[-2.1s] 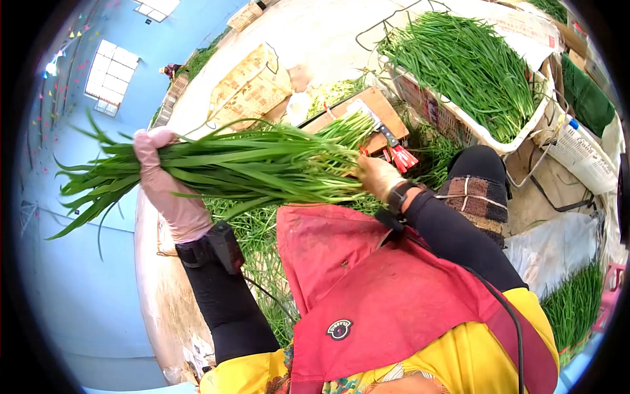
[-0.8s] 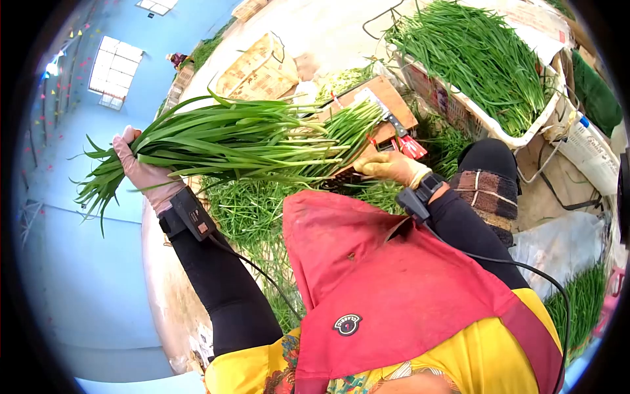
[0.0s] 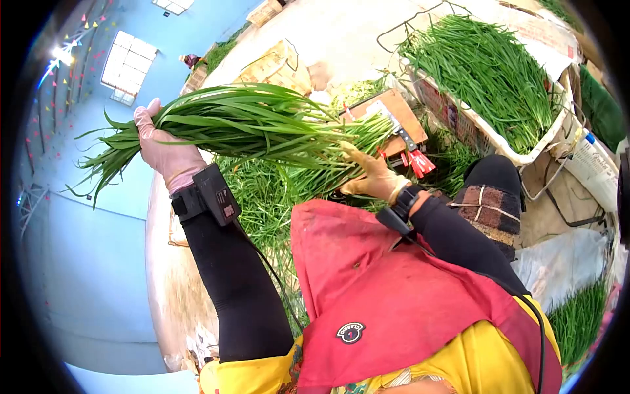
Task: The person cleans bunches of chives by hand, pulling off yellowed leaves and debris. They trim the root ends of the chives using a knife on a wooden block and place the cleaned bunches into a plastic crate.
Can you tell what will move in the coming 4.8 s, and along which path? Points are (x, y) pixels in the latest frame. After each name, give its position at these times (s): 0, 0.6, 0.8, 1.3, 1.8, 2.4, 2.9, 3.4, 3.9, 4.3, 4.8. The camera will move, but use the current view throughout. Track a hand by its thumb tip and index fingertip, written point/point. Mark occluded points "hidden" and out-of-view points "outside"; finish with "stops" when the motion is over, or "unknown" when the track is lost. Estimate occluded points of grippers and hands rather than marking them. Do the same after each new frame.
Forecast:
bunch of green chives: (231, 123) (229, 114) (234, 111) (244, 108) (215, 124) (221, 133) (262, 167) (284, 251) (295, 258) (289, 257) (282, 263)
left hand: (138, 112)/(157, 98) (134, 102)/(155, 88) (136, 99)/(163, 84) (136, 99)/(166, 88) (110, 124)/(133, 104) (122, 123)/(145, 106) (161, 166)/(184, 163) (226, 256)/(234, 263) (243, 271)/(251, 266) (238, 275)/(249, 268) (247, 284)/(253, 290)
right hand: (345, 190)/(344, 143) (382, 182)/(376, 174) (349, 176)/(343, 156) (348, 143)/(337, 135) (371, 172)/(367, 157) (397, 195)/(394, 185) (369, 171)/(364, 175) (364, 204)/(359, 185) (387, 183)/(384, 182) (330, 191)/(329, 181) (310, 216)/(317, 199)

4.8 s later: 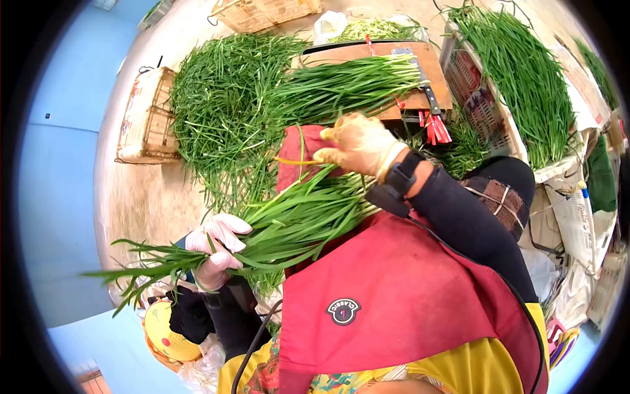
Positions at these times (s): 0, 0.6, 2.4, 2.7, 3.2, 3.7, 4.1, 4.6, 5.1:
bunch of green chives: (281, 225) (278, 231) (287, 216) (299, 206) (291, 199) (287, 208) (288, 207) stops
left hand: (225, 256)/(231, 262) (234, 266)/(233, 269) (217, 235)/(214, 246) (214, 226)/(213, 240) (203, 200)/(212, 215) (209, 212)/(215, 226) (212, 214)/(218, 228) (200, 198)/(212, 211) (210, 198)/(219, 210)
right hand: (321, 156)/(330, 134) (418, 155)/(416, 146) (335, 155)/(331, 151) (455, 86)/(450, 81) (529, 108)/(527, 98) (369, 168)/(358, 163) (370, 171)/(357, 167) (422, 155)/(413, 144) (368, 153)/(360, 152)

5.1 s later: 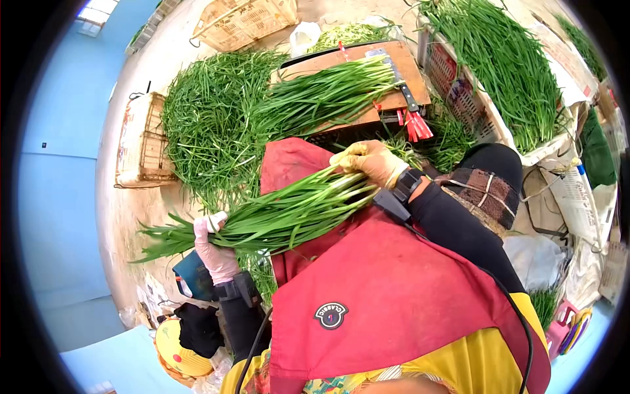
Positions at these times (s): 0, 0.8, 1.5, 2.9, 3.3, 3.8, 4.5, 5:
bunch of green chives: (271, 215) (269, 211) (269, 199) (271, 196) (272, 197) (285, 187) (278, 188) (274, 177)
left hand: (198, 217)/(208, 226) (199, 220)/(209, 224) (190, 205)/(203, 210) (194, 210)/(201, 214) (195, 201)/(203, 204) (209, 188)/(220, 195) (205, 196)/(214, 201) (202, 197)/(214, 188)
right hand: (341, 159)/(335, 159) (345, 177)/(334, 156) (332, 176)/(327, 166) (375, 135)/(374, 137) (322, 151)/(316, 146) (380, 118)/(376, 118) (387, 128)/(381, 133) (360, 134)/(357, 135)

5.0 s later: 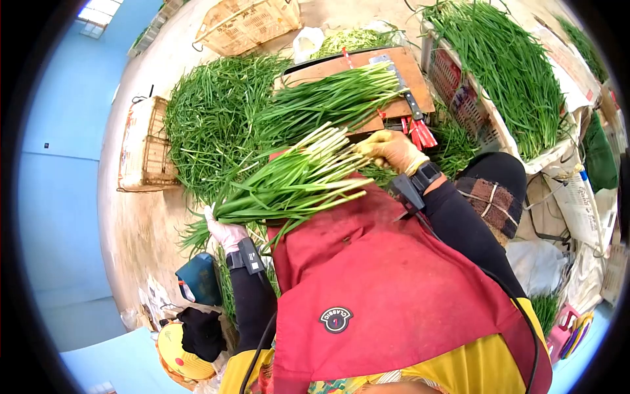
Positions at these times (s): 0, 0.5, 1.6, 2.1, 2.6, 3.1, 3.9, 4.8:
bunch of green chives: (278, 185) (276, 188) (277, 190) (273, 190) (253, 180) (262, 177) (263, 172) (284, 180)
left hand: (205, 205)/(218, 196) (207, 207)/(218, 199) (204, 207)/(213, 201) (203, 205)/(216, 197) (196, 180)/(209, 176) (199, 169)/(209, 167) (199, 167)/(205, 168) (210, 186)/(225, 181)
right hand: (364, 145)/(361, 146) (409, 151)/(408, 150) (562, 111)/(564, 100) (348, 167)/(337, 151) (258, 235)/(252, 227) (228, 269)/(228, 258) (227, 242)/(230, 233) (351, 185)/(349, 179)

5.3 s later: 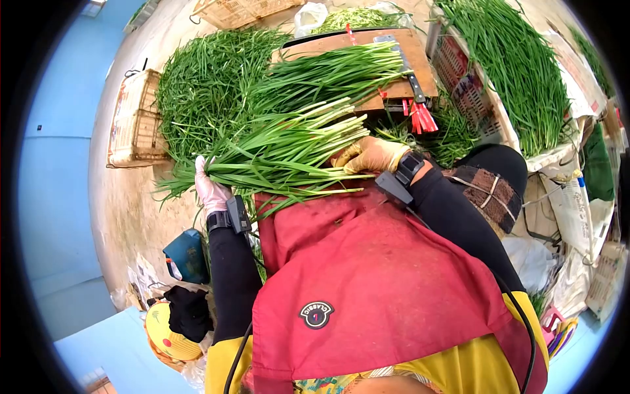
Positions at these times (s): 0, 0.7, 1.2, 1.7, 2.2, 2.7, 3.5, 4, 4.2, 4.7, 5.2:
bunch of green chives: (274, 156) (271, 158) (269, 159) (269, 161) (271, 160) (271, 159) (272, 167) (266, 164) stops
left hand: (196, 155)/(213, 152) (196, 161)/(210, 157) (196, 161)/(211, 158) (195, 161)/(210, 156) (195, 163)/(212, 156) (197, 164)/(212, 160) (202, 159)/(213, 162) (195, 173)/(208, 166) (193, 174)/(206, 167) (190, 177)/(204, 172) (192, 178)/(204, 175)
right hand: (345, 172)/(337, 166) (401, 155)/(400, 150) (341, 150)/(334, 132) (348, 156)/(343, 152) (345, 153)/(344, 153) (386, 139)/(388, 140) (337, 152)/(320, 149) (428, 139)/(416, 128) (425, 171)/(417, 160) (331, 189)/(341, 183) (324, 192)/(340, 187)

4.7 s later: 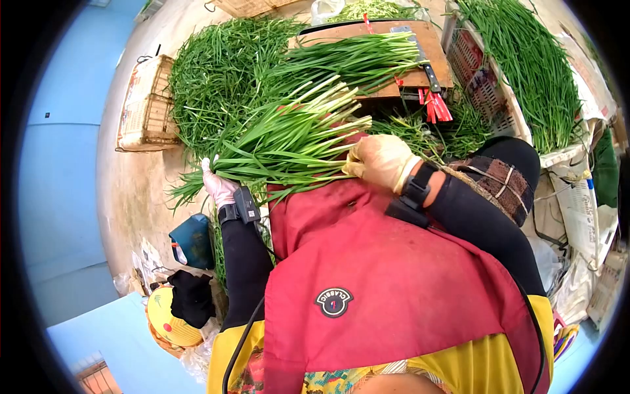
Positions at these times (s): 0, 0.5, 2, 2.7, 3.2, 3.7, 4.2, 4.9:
left hand: (202, 155)/(216, 151) (204, 156)/(216, 153) (198, 158)/(211, 152) (196, 158)/(211, 150) (199, 160)/(214, 151) (200, 158)/(216, 150) (199, 160)/(216, 151) (185, 154)/(196, 156)
right hand: (348, 168)/(358, 162) (340, 171)/(355, 167) (337, 144)/(338, 129) (335, 156)/(326, 148) (397, 144)/(388, 136) (341, 118)/(340, 100) (390, 118)/(390, 115) (462, 137)/(456, 136)

